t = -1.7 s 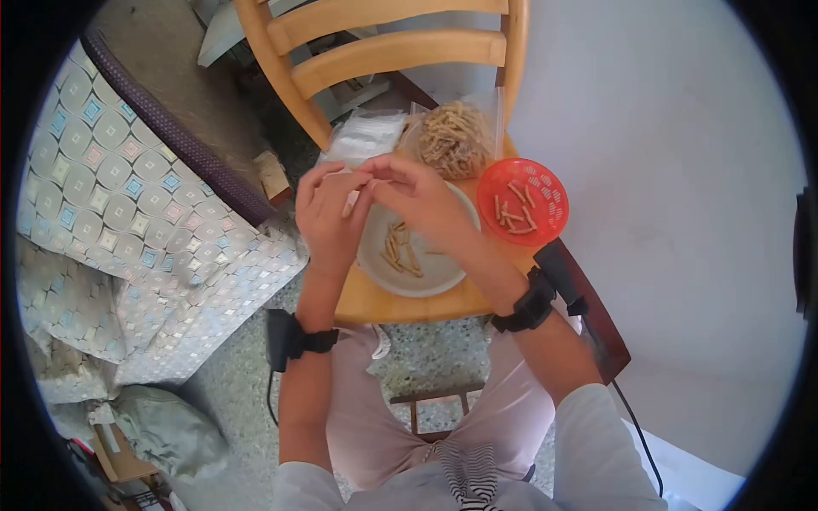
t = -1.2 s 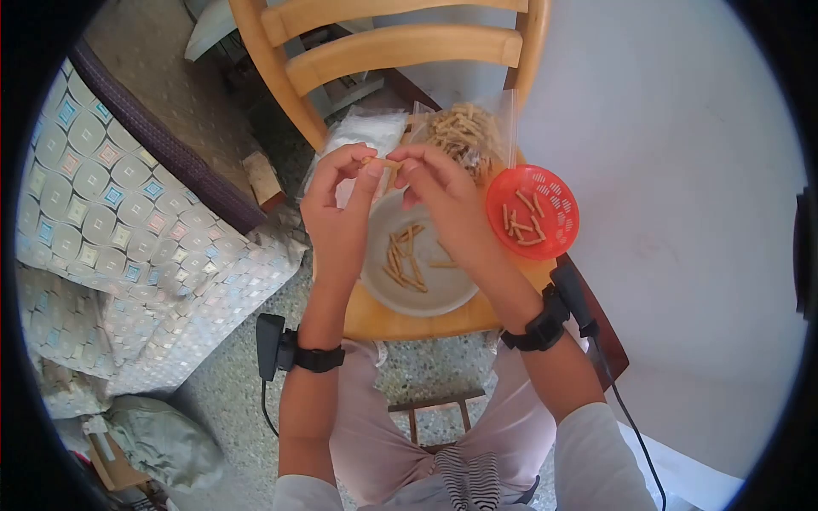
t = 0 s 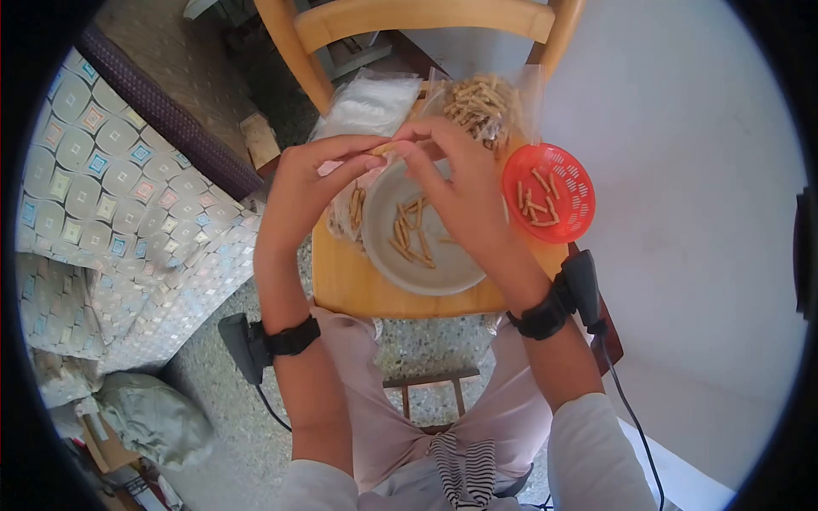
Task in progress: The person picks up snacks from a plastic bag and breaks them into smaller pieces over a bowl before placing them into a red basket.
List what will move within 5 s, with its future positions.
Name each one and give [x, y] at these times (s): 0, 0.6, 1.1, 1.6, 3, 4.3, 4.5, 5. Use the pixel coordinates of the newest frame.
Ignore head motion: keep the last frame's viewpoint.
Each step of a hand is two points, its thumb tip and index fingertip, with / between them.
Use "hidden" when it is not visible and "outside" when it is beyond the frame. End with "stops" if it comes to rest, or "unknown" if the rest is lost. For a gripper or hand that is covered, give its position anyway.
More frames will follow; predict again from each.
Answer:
tan snack stick: [383, 149] [355, 202] [358, 195] hidden hidden hidden hidden hidden
tan snack stick: [412, 208] [412, 208] [413, 211] [394, 156] [409, 154] [354, 194] [354, 194] hidden
tan snack stick: hidden hidden hidden [419, 217] [419, 217] [419, 217] [415, 220] [399, 172]
left hand: [374, 162]/[380, 144] [351, 191]/[348, 190] [355, 178]/[348, 166] [397, 169]/[401, 146] [403, 159]/[397, 150] [345, 175]/[327, 181] [344, 175]/[328, 175] [354, 215]/[351, 197]
right hand: [397, 154]/[402, 140] [424, 224]/[416, 206] [420, 212]/[415, 204] [402, 167]/[401, 149] [405, 174]/[407, 166] [441, 218]/[426, 208] [439, 219]/[430, 217] [414, 184]/[420, 179]

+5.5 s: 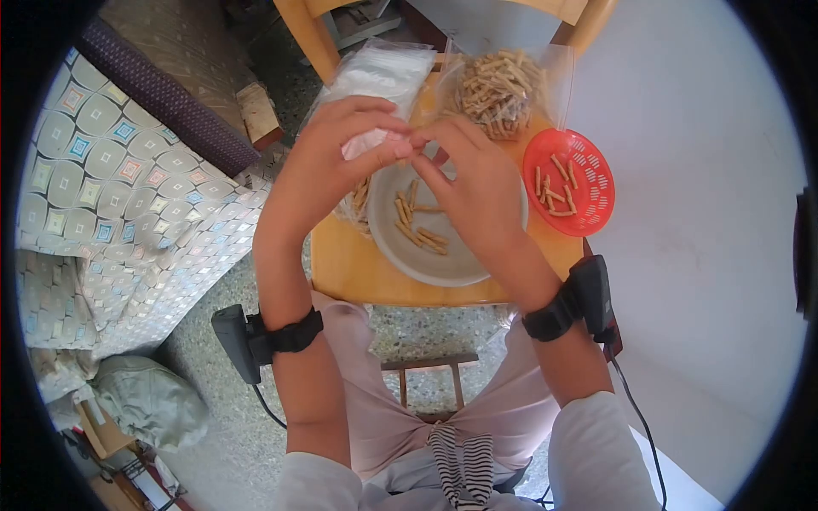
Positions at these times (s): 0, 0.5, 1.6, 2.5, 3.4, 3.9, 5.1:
tan snack stick: [412, 138] [431, 143] [430, 139] [415, 136] [408, 131] [356, 175] hidden
tan snack stick: [413, 192] [413, 192] [413, 192] [413, 192] [413, 192] [413, 192] [419, 151]
left hand: [399, 153]/[401, 126] [422, 159]/[419, 135] [423, 175]/[426, 101] [419, 119]/[369, 97] [392, 112]/[405, 121] [352, 161]/[339, 157] [399, 161]/[410, 136]
right hand: [409, 161]/[416, 146] [421, 156]/[421, 141] [432, 141]/[439, 96] [421, 151]/[422, 124] [419, 149]/[421, 115] [430, 213]/[418, 181] [431, 158]/[430, 147]

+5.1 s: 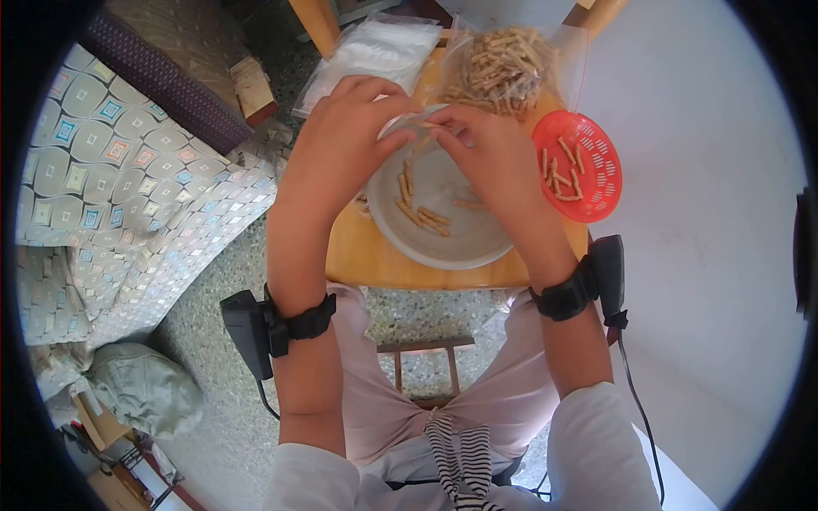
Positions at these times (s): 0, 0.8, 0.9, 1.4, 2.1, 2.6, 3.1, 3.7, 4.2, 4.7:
tan snack stick: [424, 125] [416, 120] [416, 122] [440, 99] [361, 149] hidden hidden hidden hidden hidden
tan snack stick: hidden [416, 172] [416, 172] [416, 172] [416, 172] [416, 136] [424, 96] [426, 93] [418, 111] [405, 108]
left hand: [403, 136]/[415, 109] [408, 130]/[410, 112] [407, 130]/[411, 109] [425, 109]/[425, 90] [356, 141]/[337, 134] [404, 123]/[386, 111] [435, 108]/[427, 90] [435, 103]/[415, 92] [416, 120]/[411, 105] [375, 99]/[370, 86]
right hand: [436, 133]/[435, 122] [422, 134]/[425, 115] [421, 133]/[421, 116] [442, 115]/[446, 98] [432, 182]/[421, 166] [424, 159]/[418, 150] [429, 118]/[436, 83] [440, 109]/[439, 98] [427, 121]/[427, 107] [423, 156]/[424, 119]

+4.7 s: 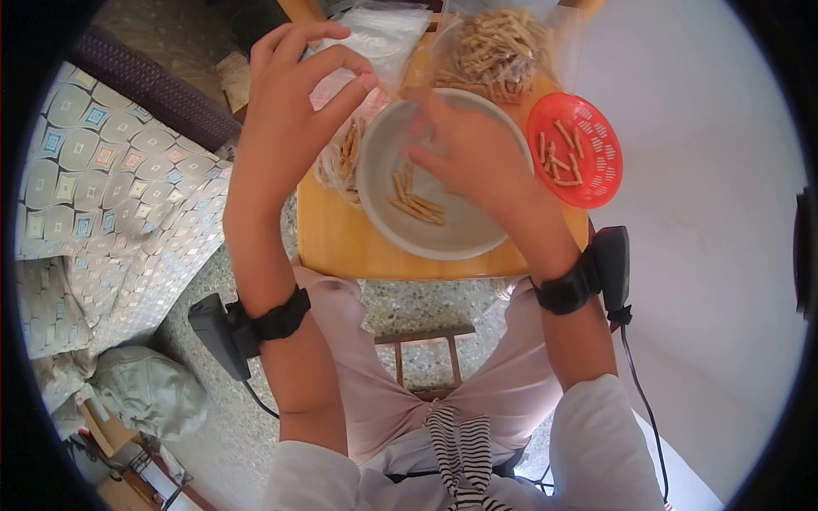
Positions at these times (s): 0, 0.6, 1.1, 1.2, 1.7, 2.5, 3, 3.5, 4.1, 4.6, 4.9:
tan snack stick: [390, 92] [347, 137] hidden hidden hidden hidden hidden hidden hidden hidden hidden
long tan snack stick: [399, 188] [399, 188] [399, 188] [403, 147] [388, 93] [399, 94] [400, 80] [424, 81] [392, 72] [351, 126] [351, 126]
left hand: [361, 86]/[356, 72] [334, 128]/[330, 117] [364, 103]/[366, 72] [371, 110]/[370, 76] [381, 109]/[382, 85] [400, 112]/[410, 83] [390, 94]/[386, 71] [415, 97]/[412, 78] [365, 86]/[354, 70] [324, 123]/[315, 114] [344, 111]/[336, 97]
right hand: [414, 143]/[414, 104] [435, 187]/[416, 154] [420, 182]/[417, 174] [411, 165]/[411, 154] [408, 106]/[416, 85] [408, 109]/[405, 84] [417, 98]/[422, 79] [410, 111]/[414, 94] [422, 101]/[415, 102] [423, 184]/[404, 173] [423, 182]/[414, 171]

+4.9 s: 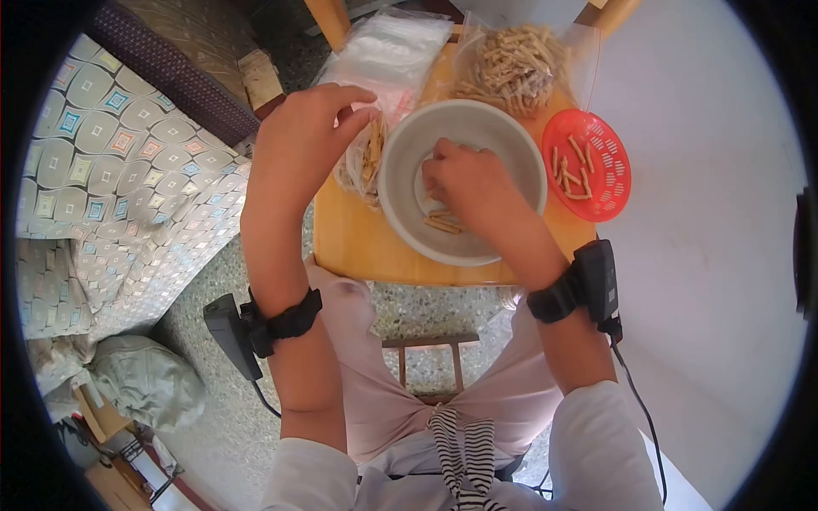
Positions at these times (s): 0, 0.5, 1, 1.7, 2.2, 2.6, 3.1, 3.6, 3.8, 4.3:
tan snack stick: [431, 181] [421, 113] [414, 115] [442, 100] [422, 103] [377, 131] [375, 134] hidden hidden hidden
tan snack stick: [447, 211] [447, 211] [447, 211] [447, 211] [447, 211] [447, 211] [447, 211] [437, 191] [438, 180] [456, 87]
tan snack stick: hidden [442, 226] [442, 226] [442, 226] [442, 226] [442, 226] [442, 226] [438, 200] stops
left hand: [369, 116]/[361, 101] [409, 119]/[405, 103] [419, 127]/[421, 103] [438, 119]/[430, 100] [424, 106]/[413, 100] [361, 129]/[347, 117] [376, 109]/[363, 103] [412, 106]/[399, 95] [419, 110]/[406, 99] [449, 105]/[441, 83]
right hand: [440, 190]/[431, 179] [425, 128]/[435, 111] [422, 131]/[419, 93] [433, 134]/[436, 113] [422, 132]/[427, 119] [437, 186]/[436, 175] [450, 225]/[438, 200] [451, 203]/[444, 191] [450, 185]/[445, 179] [452, 109]/[456, 94]

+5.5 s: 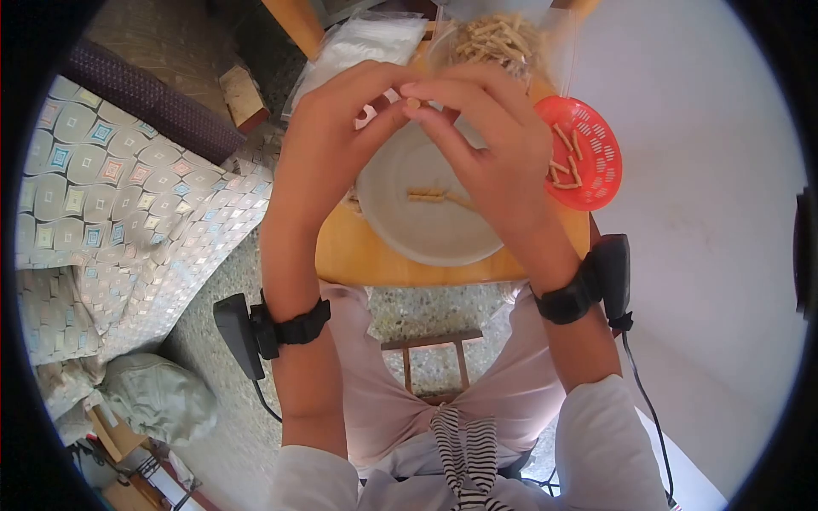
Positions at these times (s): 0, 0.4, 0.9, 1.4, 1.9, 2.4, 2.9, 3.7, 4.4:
tan snack stick: [412, 102] [410, 91] [423, 109] [349, 137] [351, 138] hidden hidden hidden hidden
tan snack stick: [426, 193] [426, 193] [426, 193] [426, 193] [426, 193] [410, 187] [412, 177] [407, 103] [422, 102]
left hand: [413, 109]/[416, 82] [389, 100]/[387, 75] [409, 117]/[402, 95] [335, 125]/[325, 115] [330, 136]/[331, 94] [322, 128]/[326, 100] [367, 105]/[364, 91] [406, 114]/[414, 96] [424, 112]/[430, 100]
right hand: [416, 113]/[416, 91] [414, 110]/[414, 86] [402, 125]/[410, 116] [413, 166]/[418, 151] [432, 197]/[426, 181] [426, 199]/[425, 185] [425, 179]/[422, 173] [412, 113]/[421, 97] [414, 116]/[436, 104]

